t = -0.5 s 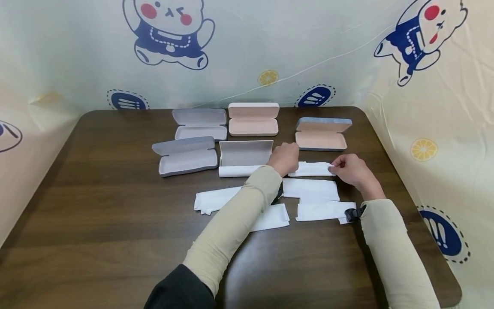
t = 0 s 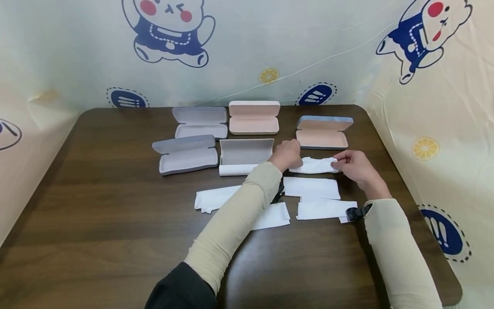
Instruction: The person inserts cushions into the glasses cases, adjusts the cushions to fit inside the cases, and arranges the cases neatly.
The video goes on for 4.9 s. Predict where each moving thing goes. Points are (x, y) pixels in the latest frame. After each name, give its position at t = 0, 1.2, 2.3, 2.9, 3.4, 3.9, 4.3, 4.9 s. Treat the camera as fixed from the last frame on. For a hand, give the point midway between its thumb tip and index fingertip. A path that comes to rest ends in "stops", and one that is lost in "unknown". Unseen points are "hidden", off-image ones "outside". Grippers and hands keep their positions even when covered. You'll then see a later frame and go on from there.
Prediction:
folded white tissue cushion: (315, 166) (326, 150) (324, 135) (323, 138) (321, 140) stops
left hand: (291, 160) (300, 148) (298, 131) (298, 132) (297, 134) (291, 132) (291, 119) (294, 120)
right hand: (326, 163) (337, 148) (337, 132) (335, 136) (333, 139) (338, 136) (348, 123) (343, 124)

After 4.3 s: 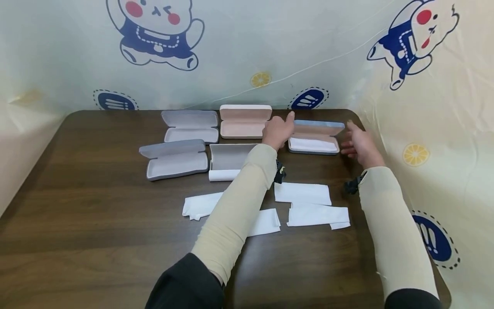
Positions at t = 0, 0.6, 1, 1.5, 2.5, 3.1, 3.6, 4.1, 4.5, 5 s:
folded white tissue cushion: (303, 193) (303, 193) (303, 193) (303, 193) (303, 193) (303, 193) (303, 193) (305, 193) (305, 190) (304, 179)
left hand: (283, 123) (286, 124) (288, 134) (289, 139) (290, 158) (278, 183) (269, 188) (270, 187) (276, 185) (273, 174)
right hand: (340, 127) (335, 128) (334, 133) (331, 138) (332, 156) (323, 182) (319, 191) (320, 194) (322, 190) (321, 178)

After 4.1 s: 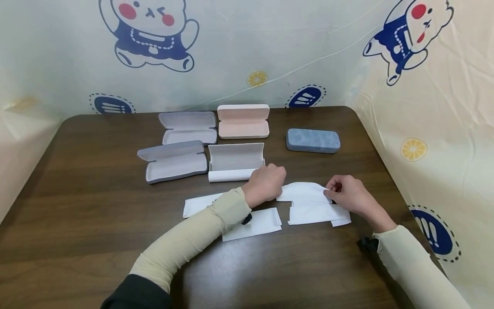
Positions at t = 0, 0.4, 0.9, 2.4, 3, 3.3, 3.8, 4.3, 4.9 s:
folded white tissue cushion: (304, 191) (304, 189) (303, 177) (238, 157) (238, 160) stops
left hand: (269, 187) (275, 184) (272, 173) (205, 154) (206, 157) (207, 158) (205, 158) (200, 152) (206, 147)
right hand: (319, 192) (321, 188) (320, 176) (253, 154) (252, 156) (252, 156) (251, 157) (261, 146) (257, 144)

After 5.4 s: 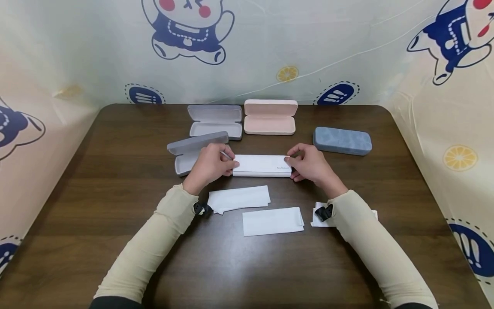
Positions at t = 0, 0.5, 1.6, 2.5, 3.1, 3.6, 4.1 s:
folded white tissue cushion: (273, 221) (273, 221) (273, 221) (272, 215) (269, 194) (270, 160) (271, 131)
left hand: (229, 162) (225, 169) (237, 218) (235, 213) (232, 191) (234, 152) (237, 123)
right hand: (279, 158) (288, 160) (292, 209) (293, 213) (288, 188) (290, 154) (289, 126)

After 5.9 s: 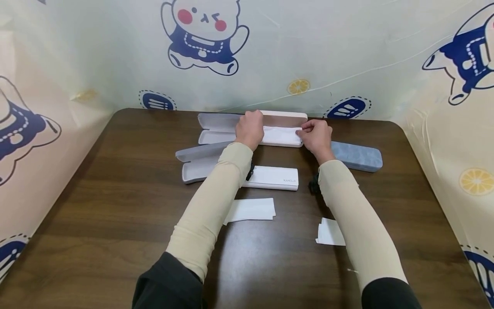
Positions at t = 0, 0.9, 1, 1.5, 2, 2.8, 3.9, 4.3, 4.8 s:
left hand: (252, 123) (254, 109) (254, 109) (254, 111) (254, 117) (255, 129) (237, 117) (270, 132) (304, 178)
right hand: (292, 129) (298, 116) (297, 116) (297, 118) (295, 123) (297, 132) (310, 131) (323, 149) (340, 190)

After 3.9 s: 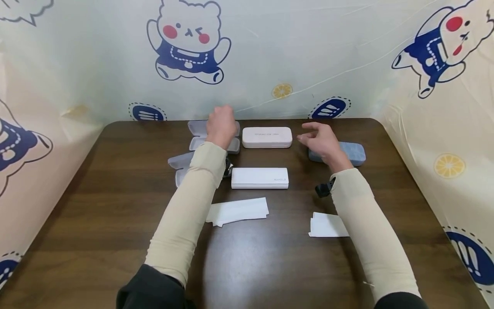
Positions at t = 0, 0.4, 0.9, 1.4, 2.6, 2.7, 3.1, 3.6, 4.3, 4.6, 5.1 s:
folded white tissue cushion: (329, 225) (329, 225) (329, 225) (329, 225) (340, 221) (340, 221) (340, 213) (322, 197) (278, 176) (256, 170) (214, 165)
left hand: (225, 122) (256, 134) (291, 175) (305, 211) (311, 222) (313, 220) (313, 212) (293, 197) (251, 176) (230, 172) (191, 168)
right hand: (294, 132) (307, 147) (325, 184) (346, 210) (364, 226) (365, 226) (367, 214) (348, 193) (298, 167) (277, 158) (237, 153)

